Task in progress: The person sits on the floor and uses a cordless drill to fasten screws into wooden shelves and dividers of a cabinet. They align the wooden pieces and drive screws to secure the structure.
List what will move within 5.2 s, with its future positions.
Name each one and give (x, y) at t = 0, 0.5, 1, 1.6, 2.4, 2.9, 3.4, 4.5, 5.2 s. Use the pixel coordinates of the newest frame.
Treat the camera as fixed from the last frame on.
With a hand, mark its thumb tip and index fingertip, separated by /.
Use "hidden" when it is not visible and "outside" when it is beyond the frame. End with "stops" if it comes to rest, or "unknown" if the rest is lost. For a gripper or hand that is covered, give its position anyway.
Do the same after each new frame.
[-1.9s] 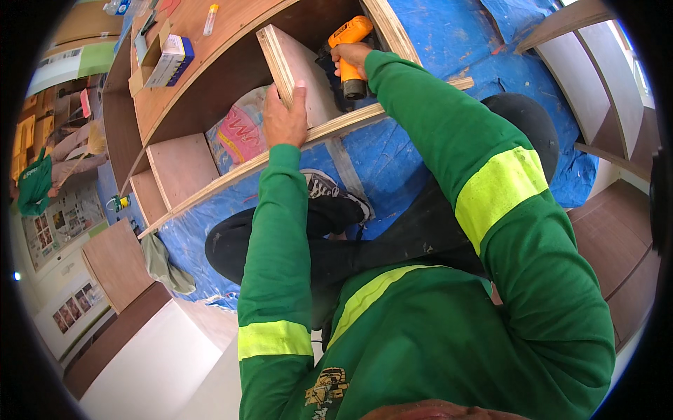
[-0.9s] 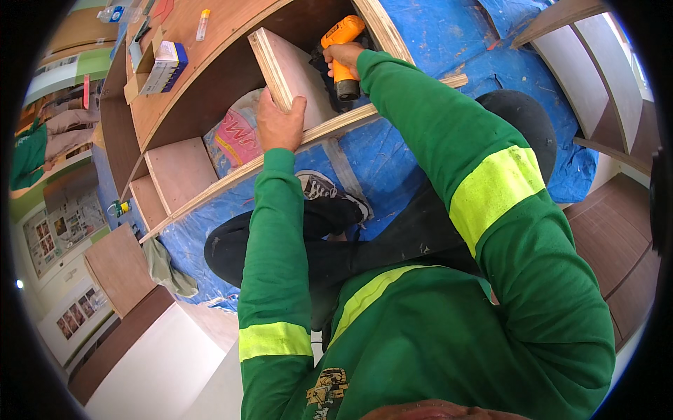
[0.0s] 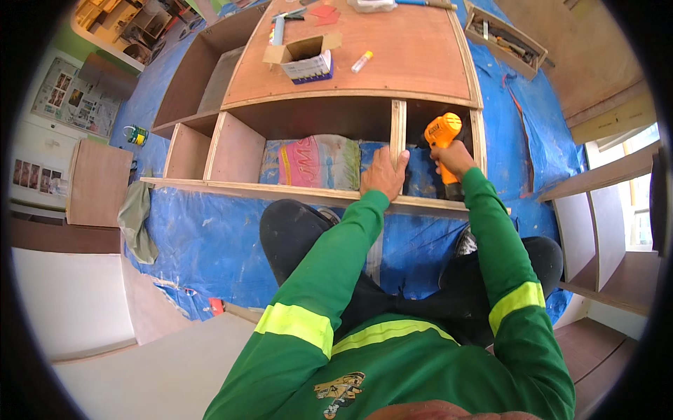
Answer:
orange cordless drill: (443, 139) (491, 101) (491, 84) (475, 76) (445, 78) stops
small clear plastic bit tube: (360, 64) (360, 64) (360, 64) (346, 63) (396, 87) hidden hidden (376, 56) (380, 57)
yellow tube cap: (369, 55) (369, 55) (369, 55) (354, 56) (412, 83) (428, 149) (439, 229) hidden (446, 102)
thin dark drill bit: hidden (428, 75) (421, 46) (414, 54) (448, 48) stops
silver bit with orange collar: hidden hidden hidden hidden hidden hidden hidden (425, 89) (431, 106)
left hand: (407, 154)/(388, 151) (393, 136)/(381, 128) (296, 57)/(288, 49) (359, 64)/(350, 59) (403, 90)/(395, 89) (427, 210)/(418, 219) (436, 229)/(432, 241) (412, 63)/(418, 53) (424, 97)/(420, 104)
right hand: (432, 154)/(434, 153) (473, 114)/(472, 106) (474, 80)/(470, 81) (460, 83)/(460, 78) (442, 87)/(445, 63) (429, 220)/(440, 210) (440, 240)/(451, 229) (431, 93)/(438, 96) (445, 109)/(456, 112)

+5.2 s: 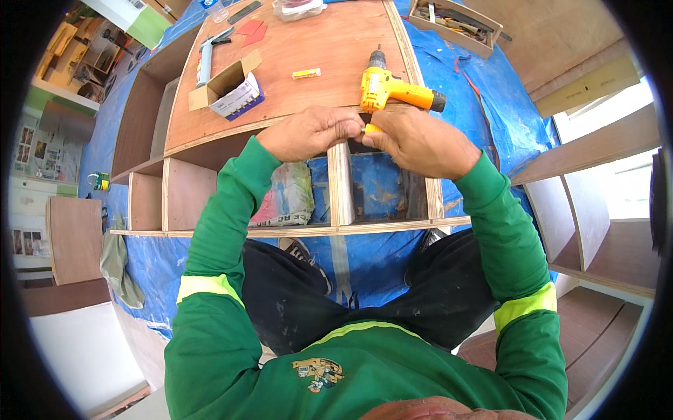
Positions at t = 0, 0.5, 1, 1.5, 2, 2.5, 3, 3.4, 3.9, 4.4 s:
orange cordless drill: (387, 88) (387, 88) (387, 88) (375, 85) (385, 83) (350, 161) (345, 182) (345, 208) (356, 217) (358, 202)
yellow tube cap: (371, 130) (418, 93) (381, 83) (320, 59) stops
thin dark drill bit: (380, 46) (380, 46) (380, 46) (376, 47) (390, 44) (260, 128) (259, 157) (265, 153) (292, 149) hidden
silver bit with orange collar: (361, 129) (320, 88) (315, 90) (302, 86) stops
left hand: (348, 124)/(348, 129) (316, 89)/(312, 85) (312, 91)/(308, 87) (303, 93)/(300, 81) (300, 78)/(288, 71) (265, 114)/(295, 112) (274, 150)/(289, 151) (263, 147)/(282, 156) (302, 149)/(302, 157) (262, 136)/(287, 139)
right hand: (375, 134)/(391, 132) (413, 99)/(417, 91) (378, 88)/(382, 79) (375, 100)/(387, 66) (395, 101)/(400, 76) (338, 179)/(331, 168) (332, 196)/(333, 182) (324, 235)/(321, 209) (335, 228)/(334, 221) (336, 223)/(338, 216)

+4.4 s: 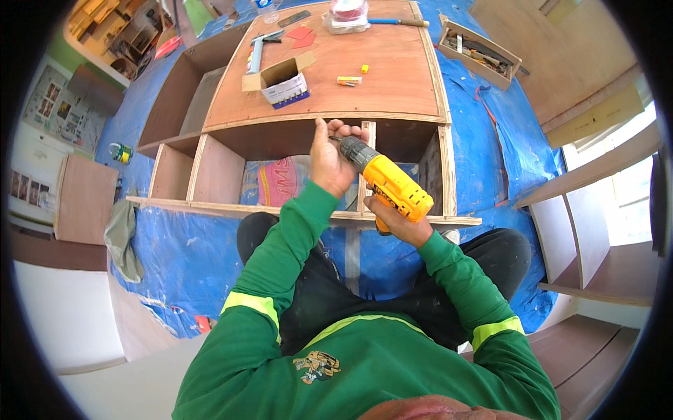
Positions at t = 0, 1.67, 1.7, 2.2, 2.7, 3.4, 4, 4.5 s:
orange cordless drill: (389, 185) (471, 183) (468, 186) (428, 203) (431, 200) (398, 197) (388, 195) (388, 193)
silver bit with orange collar: (347, 84) (358, 128) (357, 130) (358, 141) (364, 145) (340, 129) stops
left hand: (314, 120)/(337, 125) (353, 127)/(355, 118) (352, 133)/(356, 124) (351, 142)/(363, 136) (357, 147)/(370, 140) (324, 115)/(340, 119) (325, 119)/(337, 125) (323, 119)/(338, 125)
right hand: (367, 201)/(369, 196) (442, 202)/(430, 188) (441, 209)/(429, 194) (425, 221)/(411, 208) (423, 215)/(413, 198) (377, 207)/(377, 195) (364, 204)/(364, 197) (364, 206)/(367, 194)

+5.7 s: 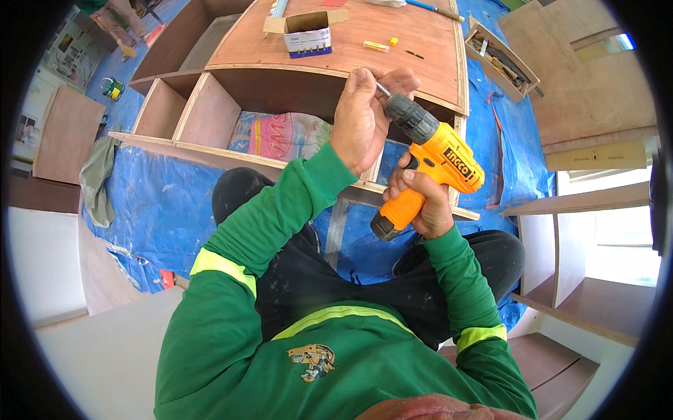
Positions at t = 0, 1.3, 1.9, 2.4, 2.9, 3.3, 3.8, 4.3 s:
orange cordless drill: (435, 160) (426, 161) (409, 186) (409, 185) (410, 186) (403, 186) (402, 185) (430, 172)
silver bit with orange collar: (380, 87) (374, 94) (380, 98) (380, 97) (380, 92) (374, 94) (376, 98) (399, 103)
left hand: (362, 67)/(384, 74) (362, 78)/(384, 91) (361, 77)/(392, 102) (364, 76)/(393, 101) (421, 108)/(409, 116) (414, 112)/(403, 117) (417, 117)/(404, 123) (421, 103)/(421, 121)
right hand: (408, 174)/(403, 159) (396, 174)/(403, 158) (387, 181)/(396, 163) (383, 179)/(398, 170) (396, 171)/(406, 155) (391, 174)/(403, 164) (393, 178)/(402, 167) (404, 176)/(410, 163)

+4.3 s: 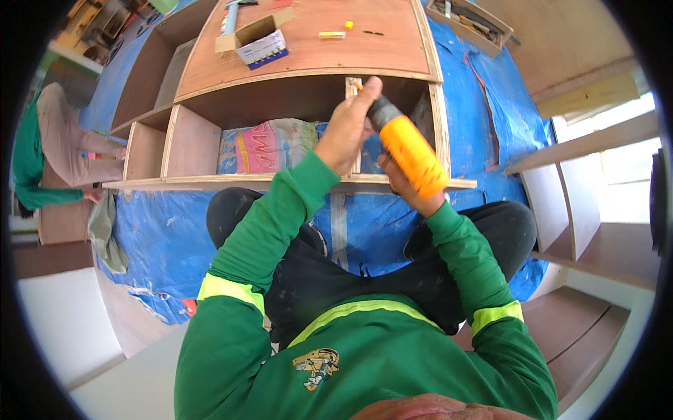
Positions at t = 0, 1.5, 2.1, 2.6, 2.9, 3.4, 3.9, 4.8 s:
orange cordless drill: (408, 149) (387, 124) (387, 123) (388, 125) (389, 125) (388, 126) (391, 122) (387, 120)
left hand: (377, 82)/(384, 100) (346, 123)/(332, 115) (344, 122)/(332, 114) (344, 125)/(333, 115) (346, 124)/(334, 116) (345, 122)/(333, 115) (347, 122)/(335, 115) (342, 122)/(329, 116)
right hand: (381, 160)/(385, 146) (374, 121)/(375, 122) (370, 122)/(371, 123) stops

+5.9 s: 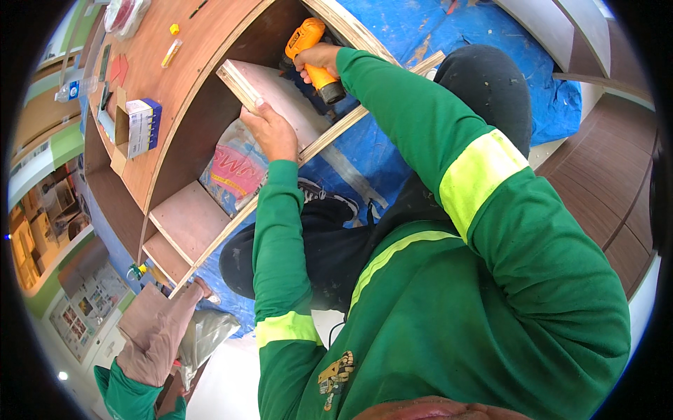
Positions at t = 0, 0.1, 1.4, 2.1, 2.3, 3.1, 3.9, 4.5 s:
left hand: (258, 101)/(247, 102) (259, 101)/(247, 102) (259, 101)/(246, 104) (285, 102)/(255, 98) (287, 104)/(267, 97) stops

